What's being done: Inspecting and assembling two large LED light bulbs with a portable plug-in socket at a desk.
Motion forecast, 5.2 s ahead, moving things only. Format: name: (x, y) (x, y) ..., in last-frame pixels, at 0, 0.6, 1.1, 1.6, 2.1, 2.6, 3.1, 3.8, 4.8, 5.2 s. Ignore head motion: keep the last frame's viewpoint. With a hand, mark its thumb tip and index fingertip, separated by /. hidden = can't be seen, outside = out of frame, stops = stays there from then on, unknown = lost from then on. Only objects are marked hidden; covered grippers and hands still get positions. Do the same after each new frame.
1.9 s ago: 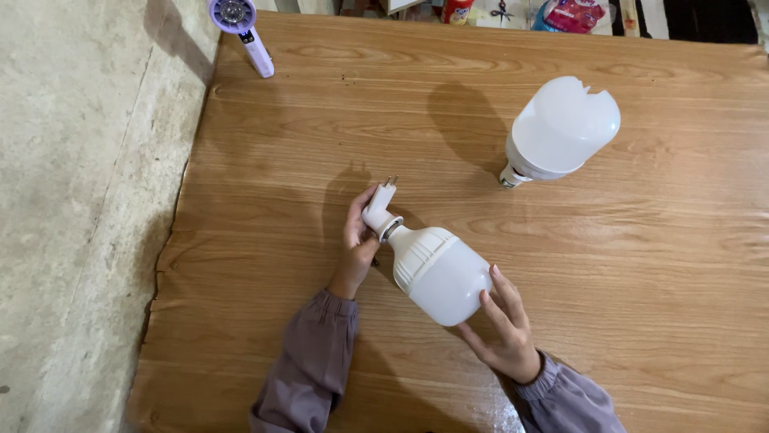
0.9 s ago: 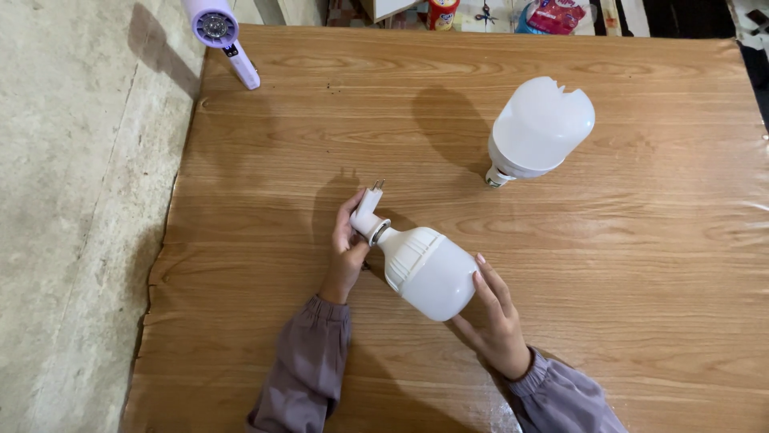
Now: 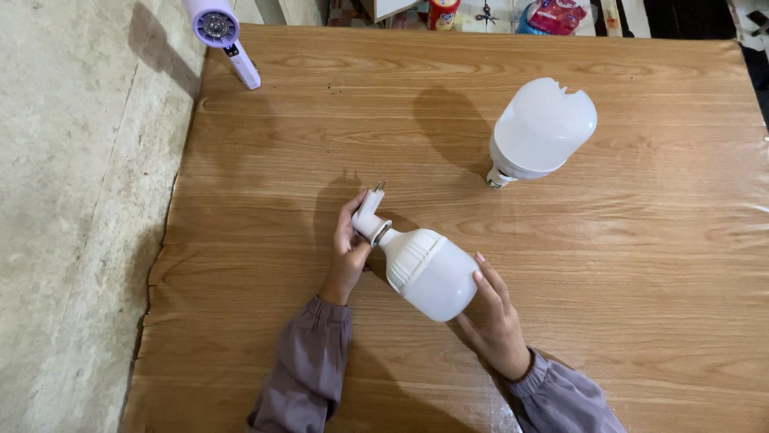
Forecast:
white LED bulb with ribbed neck: (431, 273) (432, 272) (436, 277) (441, 271) (446, 283) (449, 277) (449, 286) (447, 282) (450, 277) (452, 274)
white plug-in bulb socket: (370, 219) (370, 220) (376, 222) (376, 219) (381, 227) stops
left hand: (370, 238)/(366, 192) (368, 241)/(367, 194) (367, 240)/(369, 196) (379, 229)/(372, 191) (364, 231)/(376, 205) (389, 243)/(384, 211) (388, 241)/(386, 212) (387, 238)/(383, 210) stops
right hand: (452, 315)/(476, 273) (442, 324)/(483, 258) (448, 324)/(460, 300) (447, 323)/(502, 254) (446, 320)/(502, 278) (446, 336)/(493, 265) (444, 321)/(505, 266) (441, 326)/(491, 278) (456, 308)/(528, 260) (459, 319)/(492, 272)

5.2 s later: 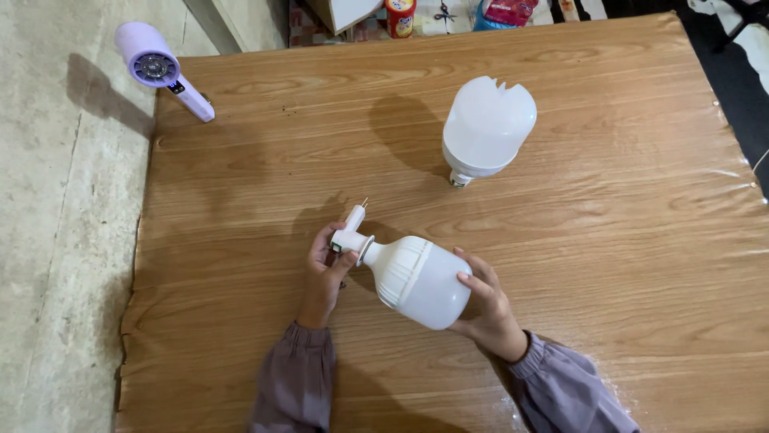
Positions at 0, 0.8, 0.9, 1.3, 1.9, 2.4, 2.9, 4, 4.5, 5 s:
white LED bulb with ribbed neck: (421, 281) (409, 316) (411, 313) (478, 277) (504, 259) (481, 293) (371, 348) (362, 103) (390, 112) (398, 127)
white plug-in bulb socket: (351, 239) (348, 258) (349, 257) (398, 268) (424, 289) (408, 269) (391, 263) (384, 166) hidden hidden
left hand: (354, 249)/(345, 225) (358, 260)/(360, 223) (357, 261)/(359, 224) (397, 281)/(409, 254) (445, 305)/(428, 265) (441, 303)/(423, 268) (421, 281)/(402, 255) (397, 165)/(394, 157) (404, 172)/(398, 154) (407, 184)/(398, 157)
right hand: (435, 325)/(456, 275) (435, 348)/(434, 337) (434, 348)/(440, 330) (502, 307)/(492, 253) (507, 308)/(490, 266) (469, 367)/(514, 257) (533, 286)/(565, 227) (453, 184)/(498, 129) (450, 187)/(463, 147) (445, 186)/(457, 159)

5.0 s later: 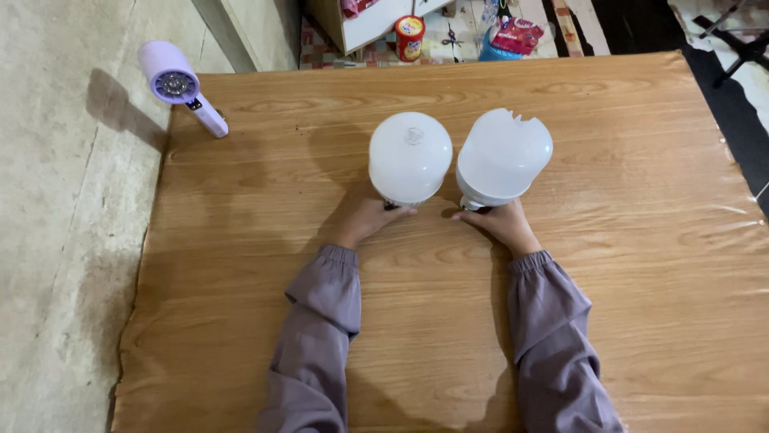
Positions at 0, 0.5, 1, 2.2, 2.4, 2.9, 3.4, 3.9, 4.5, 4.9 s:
white LED bulb with chipped dome: (502, 159) (503, 161) (500, 174) (518, 270) (507, 276) (485, 308) (492, 273) (495, 274) (566, 347) (573, 334)
white plug-in bulb socket: (470, 204) (472, 208) (471, 221) hidden hidden hidden hidden hidden (489, 267) (489, 267)
left hand: (417, 214)/(407, 186) (417, 222)/(383, 153) (436, 279)/(383, 250) (521, 324)/(454, 237) (519, 323)/(460, 244) (491, 302)/(481, 256) (506, 321)/(460, 249) (463, 327)/(464, 250) (528, 376)/(538, 304) (531, 364)/(541, 305)
right hand: (454, 216)/(467, 189) (452, 215)/(464, 190) (452, 226)/(465, 194) (477, 293)/(478, 266) (472, 291)/(474, 264) (474, 286)/(477, 249) (478, 275)/(488, 241) (482, 277)/(509, 232) (634, 290)/(555, 261) (635, 320)/(553, 271)

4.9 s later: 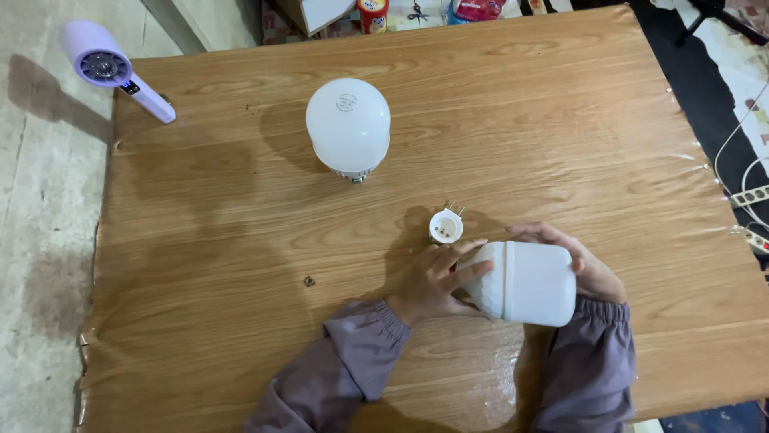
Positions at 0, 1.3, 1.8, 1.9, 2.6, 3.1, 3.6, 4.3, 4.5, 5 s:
white LED bulb with chipped dome: (519, 283) (543, 239) (533, 245) (533, 244) (523, 244) (510, 246) (512, 236) (539, 238) (535, 235) (513, 254)
white plug-in bulb socket: (446, 227) (449, 231) (458, 238) (458, 239) (446, 234) (448, 244) (432, 238) (445, 210) stops
left hand: (492, 320)/(495, 260) (457, 251)/(451, 220) (466, 262)/(459, 225) (467, 264)/(458, 224) (471, 262)/(468, 233) (460, 267)/(458, 226) (447, 243)/(440, 214) (454, 231)/(438, 186) (457, 236)/(440, 179) (469, 279)/(456, 250)
right hand: (582, 267)/(512, 231) (611, 210)/(555, 201) (594, 210)/(543, 209) (594, 210)/(545, 208) (584, 211)/(531, 207) (564, 220)/(521, 200) (563, 212)/(530, 200) (605, 209)/(543, 197) (599, 205)/(538, 197) (565, 209)/(508, 213)

